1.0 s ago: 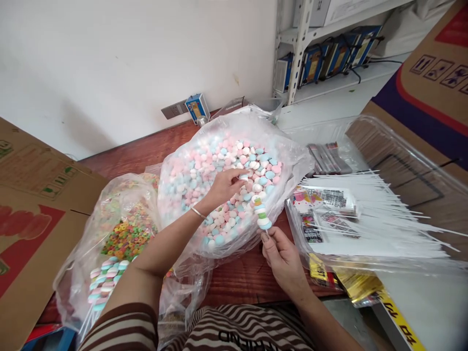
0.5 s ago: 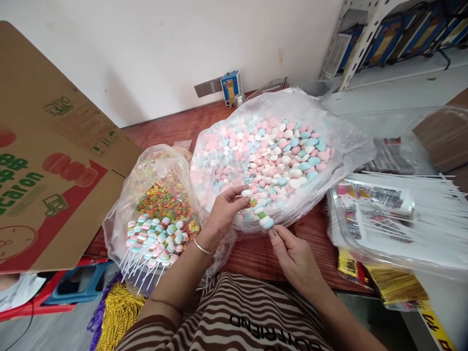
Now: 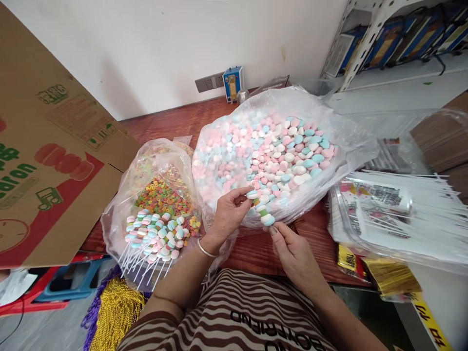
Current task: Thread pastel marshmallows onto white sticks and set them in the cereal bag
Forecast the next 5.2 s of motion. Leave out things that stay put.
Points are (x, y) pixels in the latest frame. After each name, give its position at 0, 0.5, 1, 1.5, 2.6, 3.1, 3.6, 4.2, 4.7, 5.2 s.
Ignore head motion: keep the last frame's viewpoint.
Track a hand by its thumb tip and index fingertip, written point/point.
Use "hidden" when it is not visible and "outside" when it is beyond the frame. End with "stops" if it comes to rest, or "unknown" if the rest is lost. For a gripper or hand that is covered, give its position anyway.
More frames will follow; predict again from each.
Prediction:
marshmallow skewer on white stick: (264, 214) (262, 211) (258, 213) (258, 214) (156, 214) hidden hidden hidden hidden hidden
white stick threaded with marshmallows: hidden hidden hidden hidden hidden hidden hidden (289, 209) (281, 186) (297, 200)
plastic bag of pastel marshmallows: (274, 159) (274, 159) (274, 159) (274, 159) (274, 159) (274, 159) (274, 159) (267, 159) stops
pale blue-white marshmallow: (252, 195) (254, 194) (251, 197) (251, 199) (156, 207) hidden hidden hidden hidden hidden
left hand: (259, 200)/(255, 190) (260, 197)/(255, 191) (253, 192)/(257, 195) (251, 196)/(256, 200) (165, 206)/(160, 205) unknown
right hand: (271, 229)/(272, 243) (268, 228)/(268, 240) (265, 231)/(260, 239) (263, 230)/(259, 224) (262, 247)/(254, 238) (401, 206)/(409, 222) outside (292, 216)/(285, 202) (280, 190)/(271, 191) (293, 196)/(317, 185)

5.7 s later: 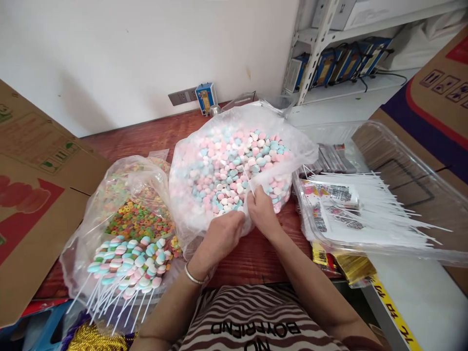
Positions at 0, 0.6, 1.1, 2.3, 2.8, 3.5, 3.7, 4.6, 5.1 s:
white stick threaded with marshmallows: (262, 211) (250, 217) (238, 232) (291, 209) (274, 217) (269, 220) (268, 221) (261, 226) (250, 223)
plastic bag of pastel marshmallows: (236, 168) (244, 167) (247, 162) stops
left hand: (241, 221)/(242, 227) (241, 233)/(247, 222) (230, 226)/(223, 207) (237, 219)/(247, 209) (229, 209)/(234, 208) (235, 206)/(241, 205) (236, 209)/(241, 207) (242, 206)/(240, 200) (240, 207)/(235, 199)
right hand: (249, 193)/(248, 194) (246, 219)/(236, 215) (243, 239)/(232, 230) (285, 211)/(275, 208) (273, 220)/(262, 222) (268, 222)/(260, 225) (268, 223)/(259, 225) (264, 231)/(255, 216) (256, 234)/(245, 219)

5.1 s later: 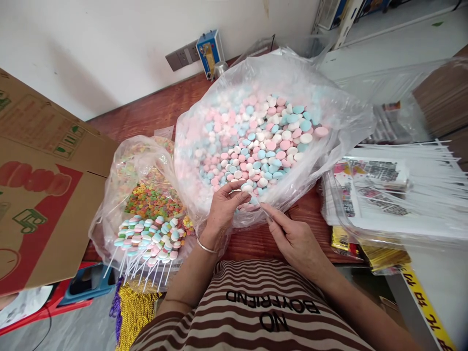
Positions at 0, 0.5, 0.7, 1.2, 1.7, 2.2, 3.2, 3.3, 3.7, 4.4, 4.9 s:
white stick threaded with marshmallows: (263, 209) (260, 207) (259, 206) (254, 205) (244, 210) (217, 226) (207, 230) (207, 230) (206, 232) (218, 225) (263, 193)
pale blue-white marshmallow: (247, 187) (249, 190) (250, 192) (252, 204) (243, 209) (217, 225) (207, 230) (207, 230) (209, 232) (220, 224) (263, 193)
yellow candy ring: hidden hidden hidden hidden hidden (178, 220) (200, 226) (200, 226) (198, 230) (211, 220) (260, 186)
left hand: (251, 192)/(246, 183) (254, 195)/(249, 187) (254, 197)/(250, 190) (251, 213)/(255, 201) (180, 223)/(187, 217) (181, 222)/(179, 218) (193, 222)/(195, 219) (191, 221)/(195, 219) (191, 229)/(195, 225) (202, 211)/(213, 214) (236, 182)/(241, 172)
right hand: (269, 221)/(257, 204) (267, 221)/(257, 202) (266, 221)/(255, 202) (255, 209)/(256, 213) (243, 216)/(245, 220) (224, 236)/(224, 240) (214, 237)/(215, 244) (214, 236)/(215, 244) (215, 241)/(214, 245) (227, 233)/(222, 235) (265, 203)/(264, 209)

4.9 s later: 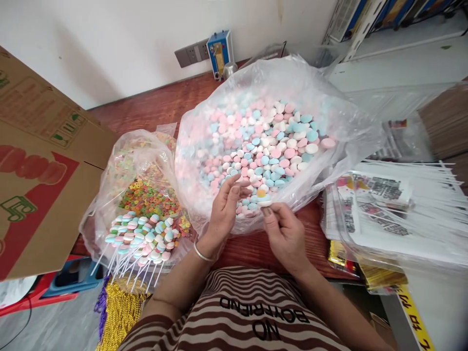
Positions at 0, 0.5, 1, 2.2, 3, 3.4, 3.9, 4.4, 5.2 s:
white stick threaded with marshmallows: (264, 201) (287, 194) (281, 194) (257, 202) (253, 204) (252, 204) (231, 213) (221, 221) (223, 218)
pale blue-white marshmallow: (264, 201) (287, 194) (281, 194) (257, 202) (253, 205) (252, 204) (233, 217) (222, 223) (225, 220)
yellow candy ring: (261, 193) (284, 185) (278, 186) (252, 195) (249, 199) (249, 199) (230, 211) (219, 217) (221, 215)
pink-white marshmallow: hidden hidden hidden (240, 179) (243, 189) (244, 193) (227, 204) (216, 211) (217, 210)
left hand: (237, 187)/(243, 177) (235, 181)/(240, 180) (239, 178)/(241, 174) (243, 182)/(240, 176) (249, 195)/(245, 188) (245, 198)/(249, 191) (165, 212)/(171, 202) (167, 205)/(172, 205) (164, 207)/(169, 208)
right hand: (265, 211)/(263, 217) (287, 205)/(283, 209) (281, 205)/(278, 211) (262, 212)/(257, 218) (257, 214)/(255, 224) (255, 210)/(256, 221) (234, 226)/(239, 236) (224, 232)/(230, 241) (227, 229)/(231, 236)

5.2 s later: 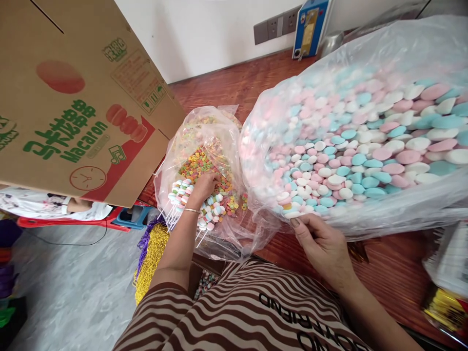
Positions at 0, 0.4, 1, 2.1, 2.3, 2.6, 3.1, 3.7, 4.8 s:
white stick threaded with marshmallows: (290, 210) (289, 210) (288, 211) (287, 210) (286, 212) (268, 209) (279, 210) (295, 214) (364, 203)
pale blue-white marshmallow: (291, 213) (291, 213) (291, 214) (289, 213) (288, 215) (270, 212) (281, 213) (294, 216) (365, 209)
yellow candy ring: (287, 206) (287, 206) (286, 207) (285, 207) (283, 209) (266, 205) (277, 207) (292, 211) (362, 202)
pink-white marshmallow: (284, 199) (283, 199) (283, 200) (282, 200) (280, 202) (262, 199) (274, 202) (291, 205) (361, 193)
left hand: (215, 183)/(219, 185) (209, 176)/(212, 176) (212, 177)/(215, 180) (214, 181)/(216, 179) (215, 176)/(213, 176) (231, 178)/(226, 179) (270, 195)/(265, 194) (295, 201)/(295, 199) (343, 166)/(347, 161)
right hand: (294, 222)/(295, 231) (295, 222)/(295, 232) (295, 223)/(294, 232) (292, 223)/(293, 233) (293, 224)/(293, 233) (278, 221)/(280, 233) (288, 224)/(289, 237) (297, 225)/(295, 235) (370, 222)/(357, 232)

